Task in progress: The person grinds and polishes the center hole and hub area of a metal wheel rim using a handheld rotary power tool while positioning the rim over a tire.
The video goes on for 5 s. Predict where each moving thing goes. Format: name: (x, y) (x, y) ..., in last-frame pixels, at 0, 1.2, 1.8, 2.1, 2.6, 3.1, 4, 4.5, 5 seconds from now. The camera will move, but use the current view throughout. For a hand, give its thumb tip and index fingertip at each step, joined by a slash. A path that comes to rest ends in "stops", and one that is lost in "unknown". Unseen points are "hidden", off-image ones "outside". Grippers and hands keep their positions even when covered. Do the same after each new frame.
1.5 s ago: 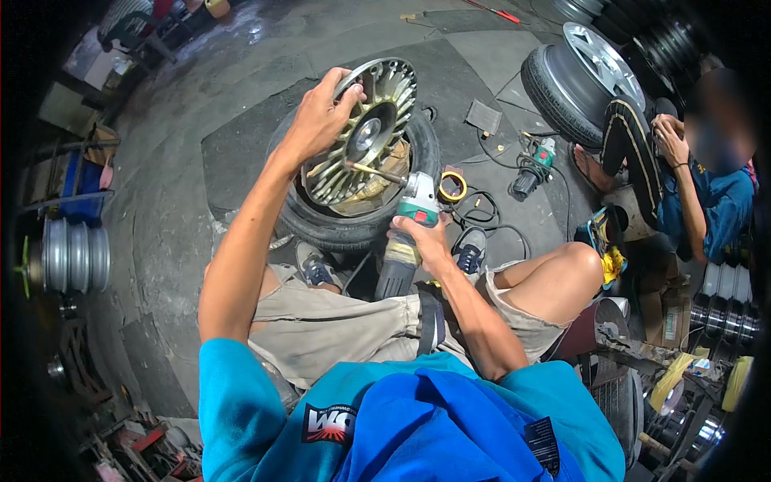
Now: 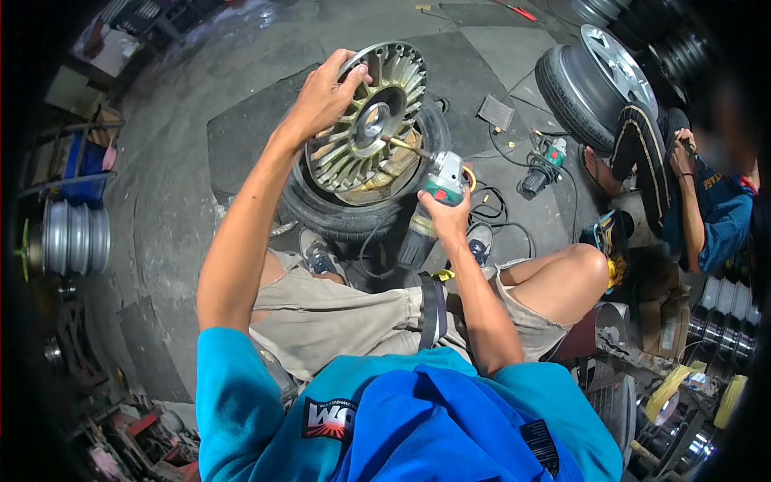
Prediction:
gold multi-spoke wheel rim face: (372, 120) (365, 119) (371, 120) (369, 121) (370, 121) (369, 120) (337, 148) (353, 154) (365, 155)
green and gray angle grinder with long bit: (431, 210) (416, 226) (421, 221) (425, 220) (425, 214) (419, 216) (448, 200) (439, 202) (448, 174)
left hand: (366, 67)/(362, 64) (344, 66)/(344, 70) (364, 69)/(362, 69) (358, 69)/(356, 71) (359, 68)/(357, 72) (358, 67)/(356, 68) (269, 148)/(279, 151) (299, 184)/(312, 191) (375, 205)/(369, 230)
right hand: (421, 192)/(452, 181) (411, 204)/(407, 206) (416, 202)/(432, 192) (413, 203)/(426, 194) (417, 195)/(439, 186) (406, 201)/(434, 184) (444, 179)/(452, 172) (437, 174)/(439, 173) (424, 162)/(440, 136)

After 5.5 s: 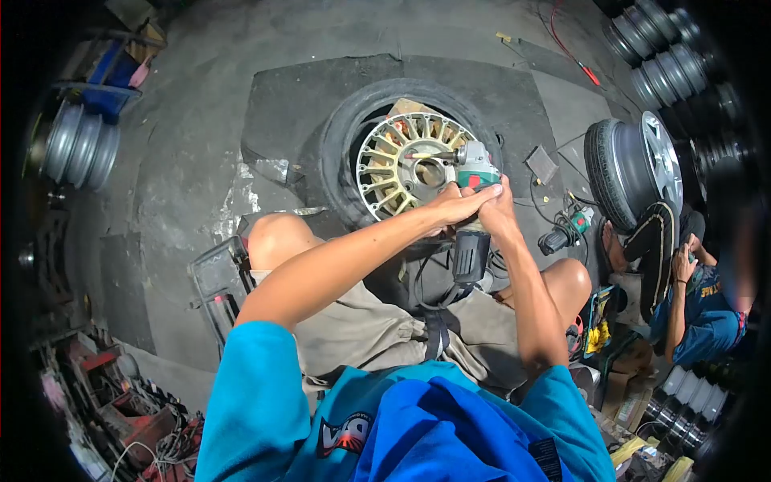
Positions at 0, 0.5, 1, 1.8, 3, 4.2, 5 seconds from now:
left hand: (495, 188)/(468, 204) (491, 178)/(480, 197) (495, 170)/(483, 194) (493, 168)/(479, 187) (489, 170)/(481, 183) (496, 193)/(471, 202) (483, 197)/(453, 197)
right hand: (465, 190)/(492, 177) (468, 190)/(487, 172) (472, 180)/(494, 165) (472, 179)/(486, 169) (466, 177)/(493, 159) (473, 186)/(496, 186) (462, 192)/(499, 193)

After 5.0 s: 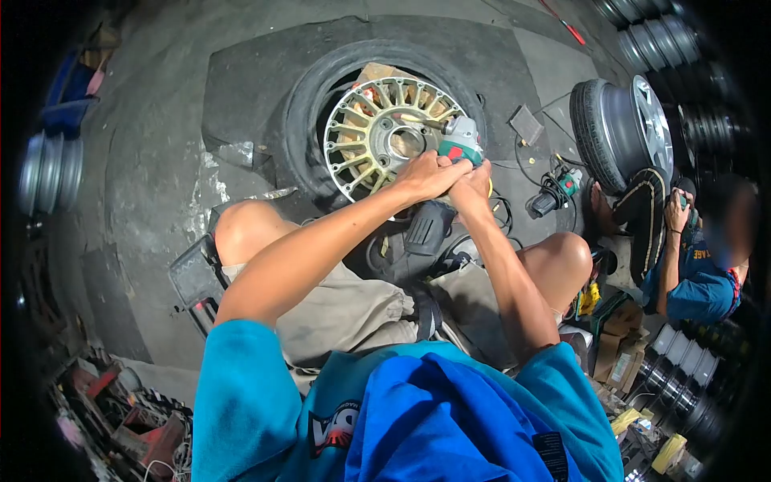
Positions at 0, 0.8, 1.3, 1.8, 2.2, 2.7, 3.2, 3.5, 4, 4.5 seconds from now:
green and gray angle grinder with long bit: (445, 186) (459, 191) (452, 185) (448, 183) (470, 191) (464, 197) (454, 193) (457, 197) (461, 200) (464, 192)
left hand: (470, 171)/(434, 169) (484, 175)/(445, 173) (478, 169)/(441, 168) (466, 162)/(432, 167) (491, 174)/(457, 176) (489, 183)/(450, 178) (481, 180)/(442, 174) (481, 182)/(443, 176) (487, 186)/(448, 183) (487, 178)/(450, 173)
right hand: (444, 163)/(484, 161) (456, 165)/(479, 162) (449, 159)/(475, 161) (449, 158)/(475, 153) (464, 164)/(492, 165) (458, 170)/(487, 169) (448, 169)/(485, 166) (449, 171)/(484, 162) (453, 173)/(477, 169) (459, 163)/(489, 165)

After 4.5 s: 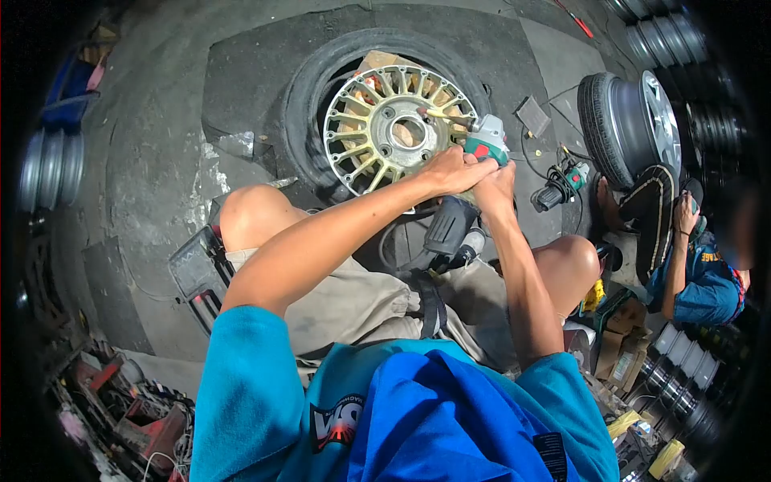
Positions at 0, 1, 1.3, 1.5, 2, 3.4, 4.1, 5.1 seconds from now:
gold multi-spoke wheel rim face: (405, 131) (410, 134) (411, 133) (410, 132) (435, 126) (429, 124) stops
green and gray angle grinder with long bit: (469, 183) (516, 196) (529, 208) (536, 211) (523, 210) (486, 161) (476, 162) (495, 152)
left hand: (492, 170)/(454, 163) (439, 163)/(414, 134) (453, 180)/(418, 141) (448, 170)/(418, 141) (407, 158)/(428, 138) (507, 141)/(494, 155) (504, 143)/(478, 164) (507, 119)/(498, 148)
right hand: (464, 153)/(494, 157) (515, 170)/(534, 165) (532, 182)/(547, 177) (542, 183)/(547, 178) (525, 183)/(531, 177) (472, 139)/(501, 131) (465, 138)/(502, 132) (477, 128)/(503, 115)

